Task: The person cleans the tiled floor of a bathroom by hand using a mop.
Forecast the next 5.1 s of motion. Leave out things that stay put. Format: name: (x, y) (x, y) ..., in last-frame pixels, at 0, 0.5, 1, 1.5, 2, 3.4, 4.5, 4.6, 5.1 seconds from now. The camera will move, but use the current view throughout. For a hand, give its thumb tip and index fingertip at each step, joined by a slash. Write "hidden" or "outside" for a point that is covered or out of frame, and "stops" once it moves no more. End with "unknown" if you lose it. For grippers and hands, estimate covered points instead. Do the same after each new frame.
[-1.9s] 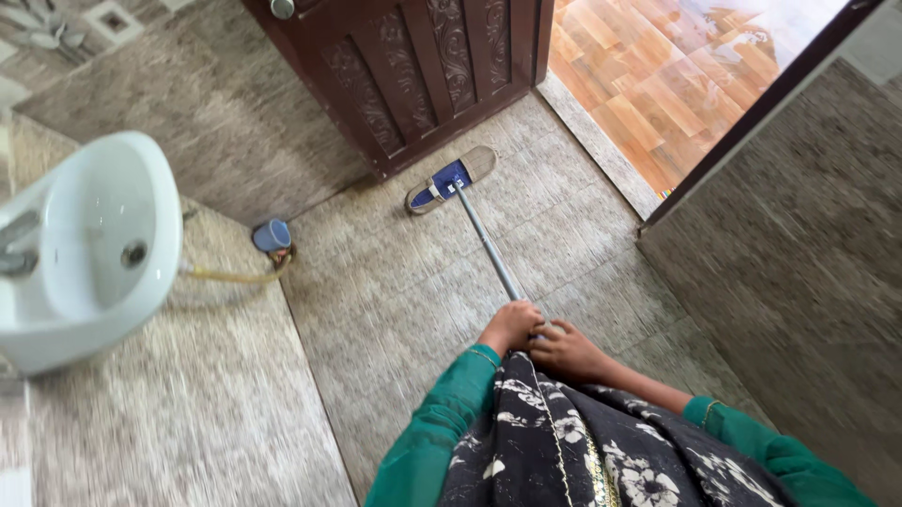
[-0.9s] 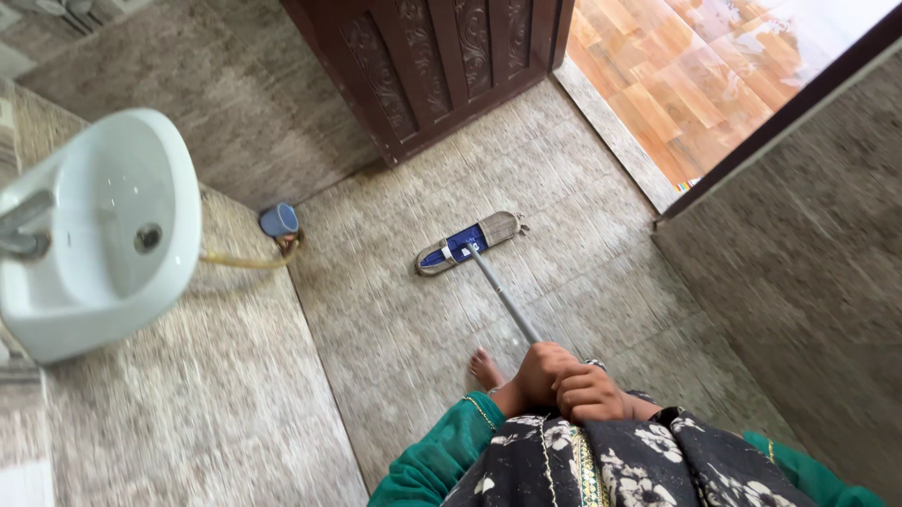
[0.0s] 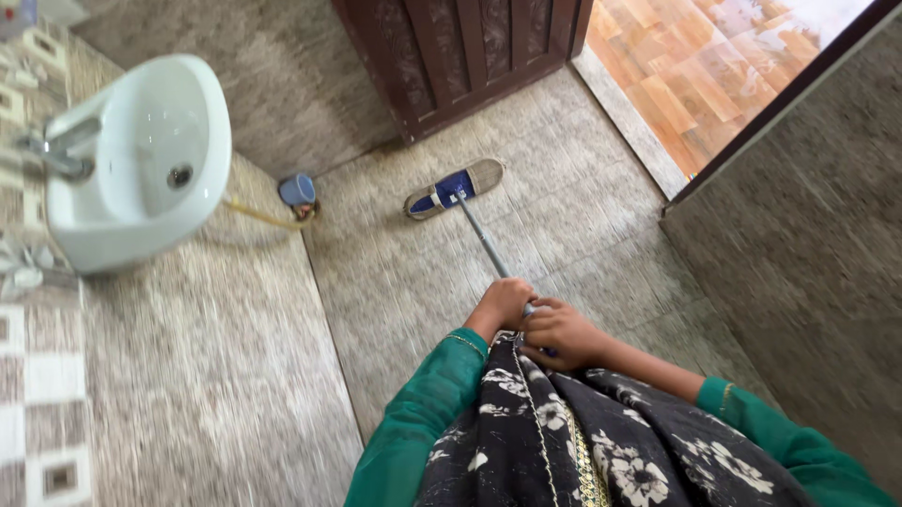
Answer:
flat mop with blue head and grey handle: (457, 193) (475, 270) (408, 166) (405, 171) (418, 301) (344, 231) (306, 217) (302, 203) (319, 242)
left hand: (528, 317)/(531, 306) (586, 372)/(577, 361) (505, 279)/(497, 275) (491, 305)/(485, 301) (538, 373)/(527, 366) (453, 325)/(450, 317) (419, 295)/(419, 292) (411, 286)/(412, 285) (452, 312)/(445, 314)
right hand: (527, 352)/(533, 347) (582, 413)/(598, 407) (486, 299)/(492, 300) (485, 345)/(474, 340) (528, 426)/(542, 418) (444, 370)/(441, 358) (397, 326)/(406, 327) (395, 317)/(403, 316) (442, 361)/(435, 353)

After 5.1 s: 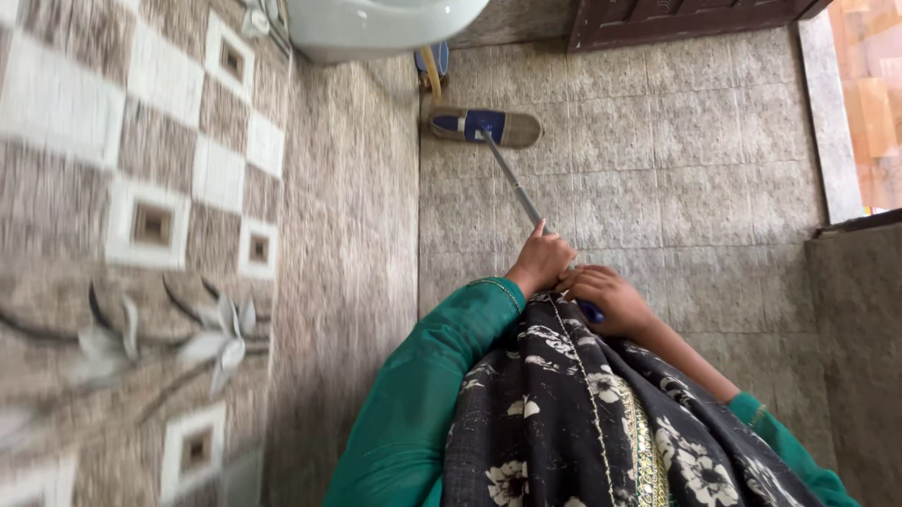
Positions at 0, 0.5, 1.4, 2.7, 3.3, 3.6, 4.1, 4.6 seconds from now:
flat mop with blue head and grey handle: (486, 132) (506, 215) (461, 89) (510, 104) outside (538, 49) (579, 195) (612, 109)
left hand: (574, 263)/(563, 261) (632, 327)/(623, 324) (544, 234)/(545, 234) (595, 265)/(592, 259) (572, 168)/(574, 170) (568, 216)/(570, 218) (594, 346)/(595, 338) (601, 286)/(593, 278)
right hand: (570, 309)/(566, 298) (639, 371)/(645, 365) (540, 258)/(547, 253) (585, 282)/(591, 274) (559, 174)/(568, 171) (556, 227)/(565, 228) (576, 363)/(592, 366) (579, 293)/(593, 292)

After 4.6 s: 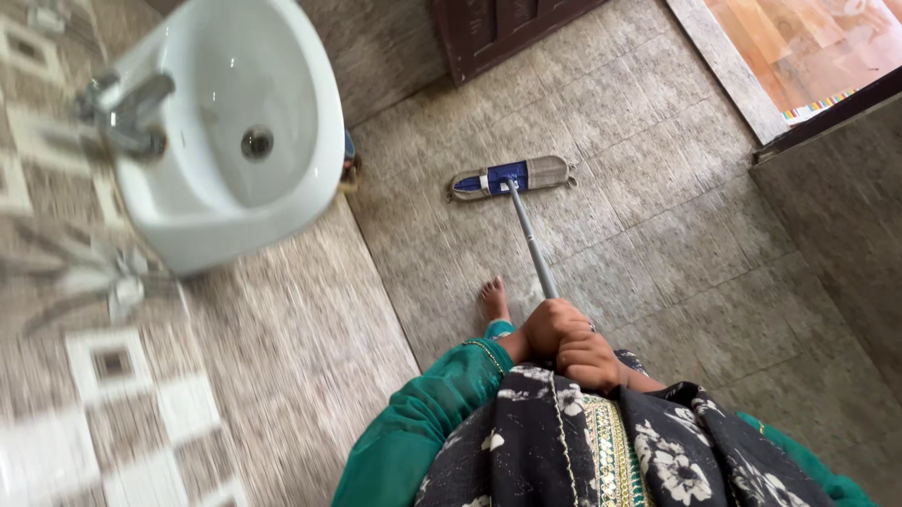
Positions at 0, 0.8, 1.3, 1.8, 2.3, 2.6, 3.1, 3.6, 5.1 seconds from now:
flat mop with blue head and grey handle: (510, 182) (481, 146) (502, 316) (538, 164) (593, 60) (579, 121) (503, 273) (590, 150) (623, 213)
left hand: (584, 344)/(572, 338) (492, 319)/(500, 314) (407, 454)/(448, 452) (446, 351)/(464, 358) (474, 332)/(508, 322) (451, 298)/(464, 290) (477, 414)/(506, 413) (554, 326)/(554, 322) (579, 365)/(585, 362)
right hand: (564, 384)/(576, 375) (468, 358)/(475, 346) (461, 469)/(473, 480) (471, 323)/(481, 339) (535, 212)/(538, 217) (517, 276)/(521, 282) (439, 420)/(454, 430) (517, 311)/(529, 323) (553, 380)/(562, 378)

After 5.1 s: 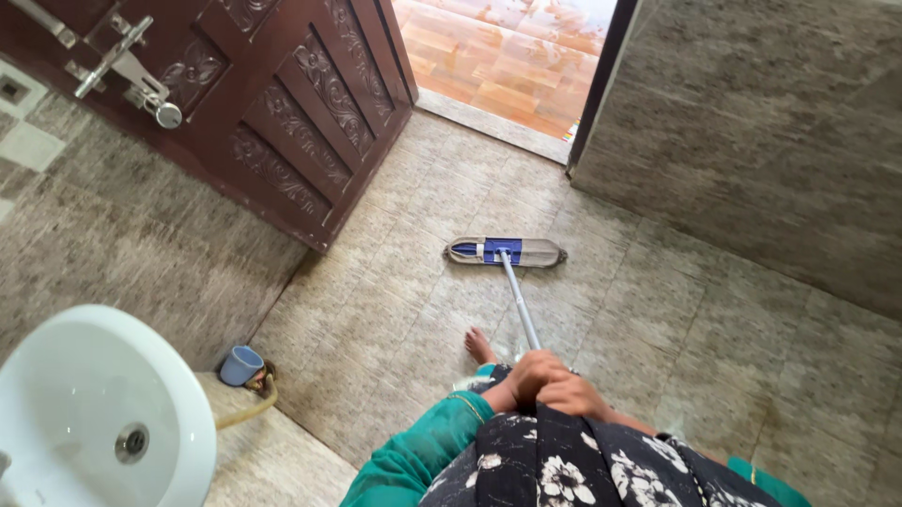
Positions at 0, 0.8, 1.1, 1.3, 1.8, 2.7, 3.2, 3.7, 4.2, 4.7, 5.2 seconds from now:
flat mop with blue head and grey handle: (503, 253) (493, 124) (532, 167) (576, 214) (542, 183) (496, 132) (560, 159) (437, 154) (437, 154) (560, 205) (471, 209)
left hand: (562, 387)/(565, 381) (536, 268)/(537, 265) (601, 280)/(600, 271) (660, 297)/(656, 287) (664, 272)/(657, 269) (606, 189)/(600, 191) (685, 185)/(678, 185) (571, 189)/(565, 190) (567, 214)/(559, 218) (672, 221)/(661, 226) (587, 231)/(581, 235)
right hand: (546, 417)/(552, 409) (529, 286)/(526, 280) (615, 302)/(625, 295) (712, 314)/(723, 312) (704, 282)/(715, 276) (647, 195)/(648, 190) (749, 162)/(755, 156) (595, 181)/(601, 178) (601, 228)/(597, 223) (738, 217)/(740, 212) (632, 229)/(640, 226)

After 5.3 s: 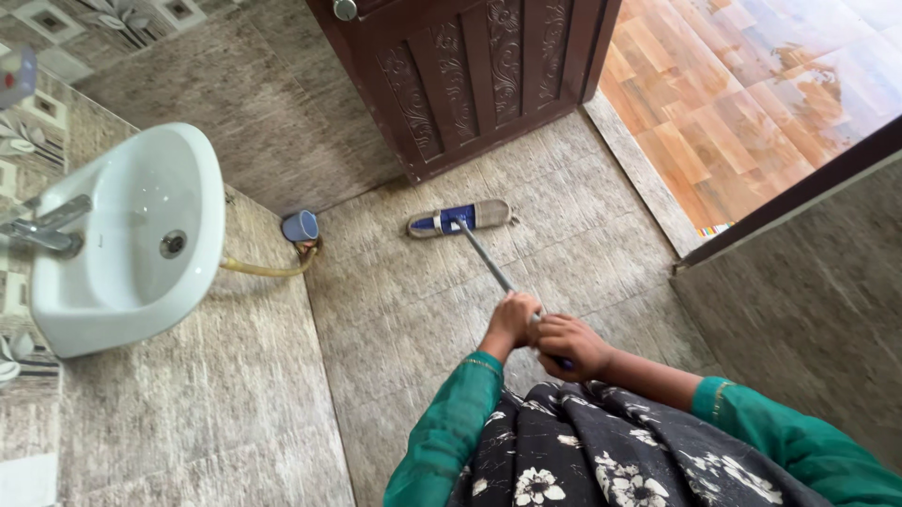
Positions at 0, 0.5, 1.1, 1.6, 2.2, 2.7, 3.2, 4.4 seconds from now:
flat mop with blue head and grey handle: (459, 221) (468, 275) (455, 364) (343, 274) (431, 383) (440, 417) (341, 383) (440, 464)
left hand: (545, 318)/(537, 317) (553, 373)/(543, 371) (608, 400)/(593, 400) (497, 311)/(487, 313) (580, 359)/(566, 363) (602, 366)/(590, 373) (502, 347)/(494, 351) (586, 362)/(583, 372)
right hand: (542, 359)/(548, 359) (567, 446)/(567, 437) (644, 474)/(651, 459) (509, 344)/(506, 339) (621, 414)/(626, 413) (665, 432)/(664, 416) (537, 384)/(541, 381) (658, 419)/(659, 399)

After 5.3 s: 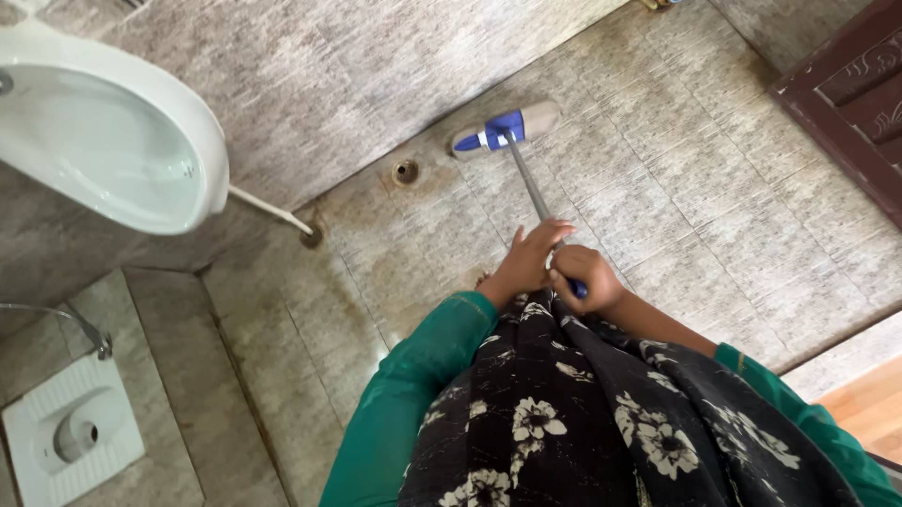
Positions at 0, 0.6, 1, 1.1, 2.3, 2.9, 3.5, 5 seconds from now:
flat mop with blue head and grey handle: (507, 134) (527, 179) (550, 81) (556, 49) (564, 164) (579, 63) (495, 202) (563, 119)
left hand: (557, 270)/(571, 234) (581, 311)/(583, 306) (583, 226)/(585, 222) (572, 197)/(578, 188) (575, 296)/(573, 297) (530, 218)/(535, 211) (450, 324)/(445, 319) (472, 245)/(500, 230)
right hand: (554, 274)/(561, 279) (550, 337)/(567, 343) (554, 226)/(562, 238) (548, 199)/(554, 208) (518, 315)/(539, 324) (496, 224)/(502, 227) (387, 339)/(400, 350) (431, 235)/(436, 243)

